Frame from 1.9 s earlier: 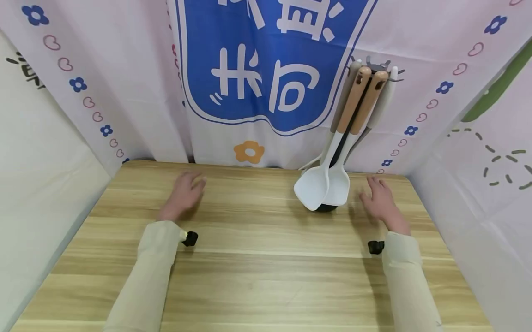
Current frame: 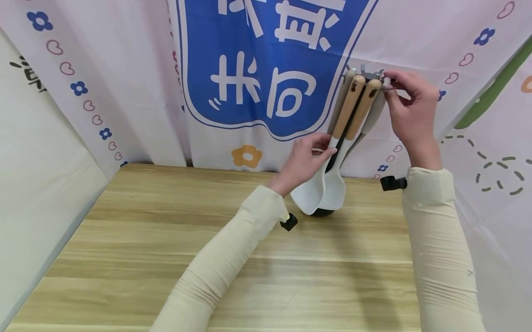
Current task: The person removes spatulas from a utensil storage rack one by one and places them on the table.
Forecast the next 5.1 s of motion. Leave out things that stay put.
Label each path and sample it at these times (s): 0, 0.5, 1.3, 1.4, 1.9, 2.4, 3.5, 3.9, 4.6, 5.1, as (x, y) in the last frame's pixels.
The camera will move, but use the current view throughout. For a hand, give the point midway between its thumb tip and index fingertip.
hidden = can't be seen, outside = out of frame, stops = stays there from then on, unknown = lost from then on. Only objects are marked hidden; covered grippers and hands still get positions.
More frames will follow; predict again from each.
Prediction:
white spatula with wooden handle: (329, 149) (329, 149) (323, 147) (323, 147) (315, 142) (301, 141) (260, 148) (251, 151) (245, 163) (249, 174)
left hand: (328, 146) (328, 148) (316, 151) (316, 150) (313, 141) (298, 137) (256, 142) (247, 143) (240, 155) (243, 165)
right hand: (377, 79) (376, 81) (376, 80) (378, 81) (387, 74) (381, 76) (381, 85) stops

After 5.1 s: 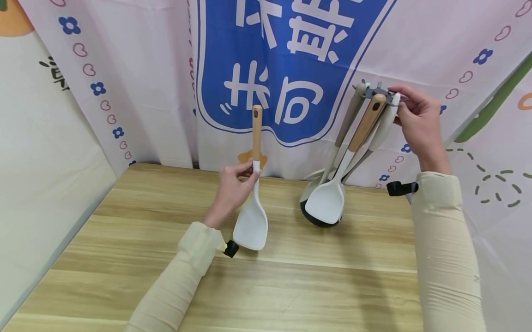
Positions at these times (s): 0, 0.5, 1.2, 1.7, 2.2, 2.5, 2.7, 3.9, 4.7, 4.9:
white spatula with wooden handle: (256, 176) (263, 187) (269, 198) (271, 204) (273, 210) (274, 212) (272, 214) stops
left hand: (251, 167) (258, 178) (266, 188) (268, 194) (271, 200) (271, 201) (270, 205) (268, 210) stops

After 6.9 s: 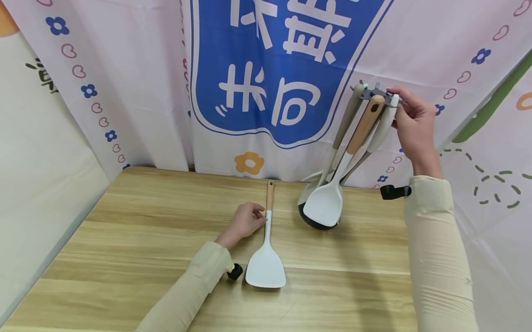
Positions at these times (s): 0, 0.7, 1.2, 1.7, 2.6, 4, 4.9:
white spatula with wooden handle: (343, 164) (343, 164) (343, 164) (343, 164) (342, 169) (338, 174) (327, 182)
left hand: (259, 215) (276, 189) (299, 167) (325, 167) (341, 161) (339, 156) (328, 164)

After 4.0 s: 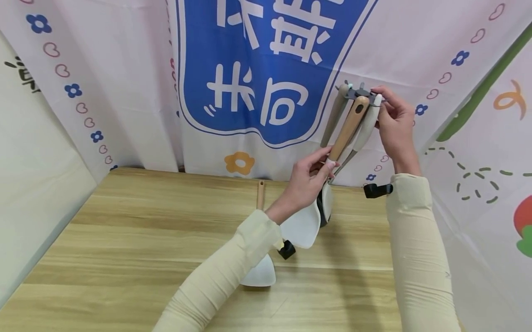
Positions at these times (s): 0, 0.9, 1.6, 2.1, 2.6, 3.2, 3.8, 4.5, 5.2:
white spatula with wooden handle: (325, 172) (314, 180) (300, 187) (286, 192) (277, 192) (261, 188) (247, 189) (230, 189) (222, 187)
left hand: (326, 155) (315, 162) (298, 169) (284, 170) (275, 169) (256, 166) (241, 166) (224, 165) (216, 162)

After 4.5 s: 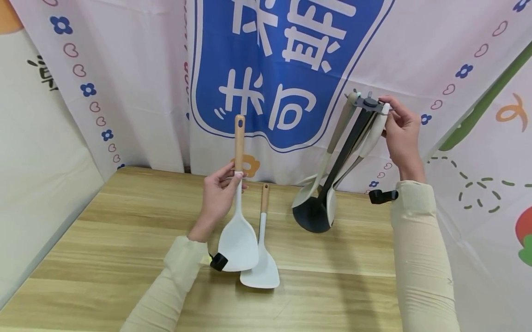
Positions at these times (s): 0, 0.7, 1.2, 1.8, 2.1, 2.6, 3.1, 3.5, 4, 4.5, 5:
white spatula with wooden handle: (239, 190) (230, 188) (230, 193) (226, 198) (228, 200) (228, 205) (227, 207) (227, 208) (228, 210) stops
left hand: (233, 167) (226, 163) (225, 167) (223, 172) (223, 175) (223, 180) (222, 183) (222, 186) (223, 189) (225, 192) (226, 194)

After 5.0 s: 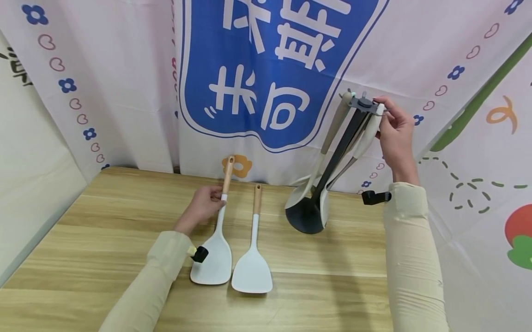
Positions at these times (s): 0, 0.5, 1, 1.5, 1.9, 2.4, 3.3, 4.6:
white spatula with wooden handle: (221, 215) (222, 215) (222, 218) (222, 219) (221, 220) (221, 222) (221, 223) (225, 226)
left hand: (217, 195) (219, 195) (219, 196) (219, 199) (219, 200) (218, 201) (218, 203) (281, 168)

